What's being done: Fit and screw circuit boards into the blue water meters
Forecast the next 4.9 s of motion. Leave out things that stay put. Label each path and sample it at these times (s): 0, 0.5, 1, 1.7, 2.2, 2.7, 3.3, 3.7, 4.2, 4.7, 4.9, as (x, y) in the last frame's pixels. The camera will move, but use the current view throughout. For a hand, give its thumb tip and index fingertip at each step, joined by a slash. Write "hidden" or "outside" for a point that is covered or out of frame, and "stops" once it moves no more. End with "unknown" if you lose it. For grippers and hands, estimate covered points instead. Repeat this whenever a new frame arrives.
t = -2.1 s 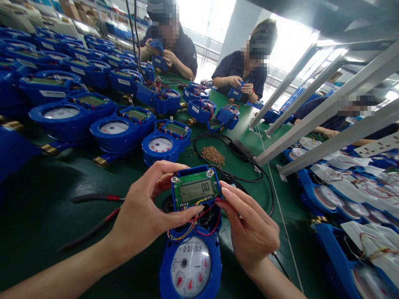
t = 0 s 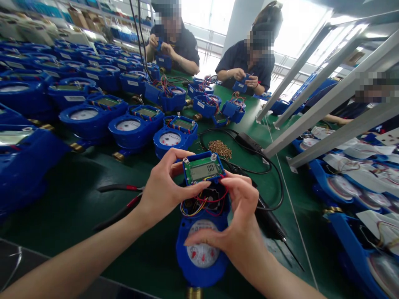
LCD circuit board in blue tray: (203, 170) (203, 170) (201, 169) (190, 173) (205, 186) (208, 198) (208, 195) (208, 197) (211, 197) (209, 195) (208, 193)
blue water meter: (203, 228) (204, 227) (210, 227) (207, 228) (205, 231) (206, 236) stops
left hand: (209, 182)/(195, 159) (209, 182)/(194, 160) (207, 180)/(192, 159) (195, 186)/(182, 160) (205, 206)/(203, 168) (207, 217)/(207, 178) (209, 208)/(204, 179) (211, 212)/(205, 184) stops
right hand: (184, 238)/(220, 177) (197, 208)/(200, 206) (197, 212)/(208, 211) (205, 199)/(210, 201) (205, 207)/(207, 208) (216, 211)/(211, 220) (215, 201)/(219, 213) (223, 207)/(217, 215) (238, 216)/(236, 216) (222, 205)/(231, 213) (219, 205)/(221, 204)

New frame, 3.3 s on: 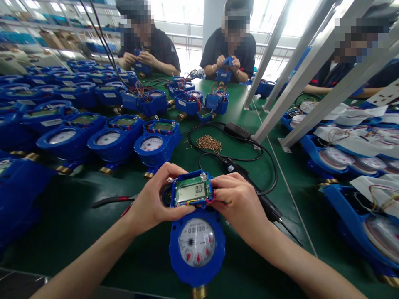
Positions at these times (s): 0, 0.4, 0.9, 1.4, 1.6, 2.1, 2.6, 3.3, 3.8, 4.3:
left hand: (194, 204)/(186, 177) (195, 207)/(185, 181) (197, 206)/(185, 181) (195, 205)/(185, 180) (196, 206)/(185, 180) (195, 204)/(183, 180) (194, 203)/(182, 180) (192, 209)/(181, 183) stops
right hand: (198, 196)/(205, 207) (206, 201)/(202, 209) (218, 207)/(214, 207) (206, 199)/(214, 205) (206, 199)/(205, 198) (195, 218)/(198, 199) (197, 198)/(200, 198) (208, 210)/(204, 192) (209, 209)/(211, 214) (206, 204)/(206, 209)

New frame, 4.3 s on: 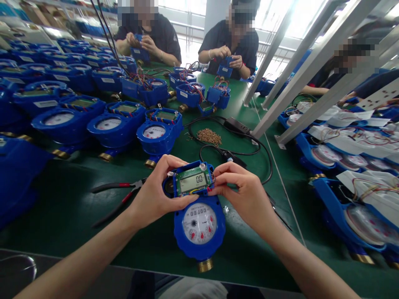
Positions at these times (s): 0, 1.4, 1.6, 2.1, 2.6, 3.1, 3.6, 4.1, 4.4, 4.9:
LCD circuit board in blue tray: (193, 181) (194, 181) (195, 181) (195, 181) (195, 182) (197, 181) (196, 181) (199, 180) stops
blue water meter: (198, 213) (198, 213) (198, 213) (198, 213) (198, 213) (198, 213) (198, 213) (198, 213) (198, 213) (205, 208)
left hand: (195, 193)/(185, 169) (196, 193)/(187, 170) (195, 194)/(187, 170) (196, 193)/(188, 169) (197, 192)/(187, 169) (198, 192)/(189, 169) (199, 191)/(190, 169) (202, 191)/(190, 170) stops
right hand: (209, 189)/(210, 192) (219, 174)/(214, 180) (217, 174)/(218, 184) (217, 173)/(218, 179) (218, 186)/(215, 186) (221, 183)/(220, 184) (219, 188)/(215, 185) (215, 187)/(222, 184) (219, 191)/(226, 181) (219, 188)/(203, 189)

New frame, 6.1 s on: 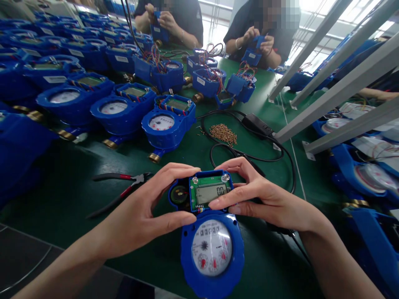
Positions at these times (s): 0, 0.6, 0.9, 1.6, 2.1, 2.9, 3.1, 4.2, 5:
left hand: (193, 213)/(198, 173) (201, 209)/(200, 177) (198, 210)/(199, 177) (202, 210)/(200, 176) (204, 209)/(201, 176) (201, 209)/(199, 177) (204, 209)/(199, 178) (202, 212)/(197, 177) (201, 212)/(196, 176)
right hand: (231, 212)/(213, 208) (231, 220)/(210, 209) (233, 215)/(209, 209) (238, 199)/(213, 174) (236, 197)/(214, 180) (234, 198)/(218, 176) (233, 200)/(225, 174) (259, 188)/(254, 173) (242, 224)/(228, 215)

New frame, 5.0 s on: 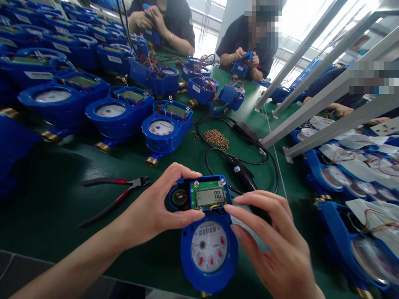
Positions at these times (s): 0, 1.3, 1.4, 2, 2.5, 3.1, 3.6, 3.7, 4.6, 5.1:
blue water meter: (208, 230) (210, 232) (211, 233) (211, 221) (211, 220) (213, 226) (209, 230) stops
black electric screwdriver: (252, 188) (253, 176) (264, 180) (306, 109) (287, 111) (340, 107) (355, 88) (357, 88) hidden hidden
small brass screw: hidden hidden hidden hidden hidden (217, 152) (197, 167) stops
left hand: (205, 210)/(198, 179) (208, 210)/(198, 180) (207, 210)/(198, 181) (202, 210)/(199, 181) (197, 210)/(198, 180) (206, 213)/(203, 180) stops
right hand: (241, 218)/(230, 210) (250, 185)/(252, 170) (254, 182)/(257, 166) (289, 97)/(292, 103) (271, 101)/(273, 106) unknown

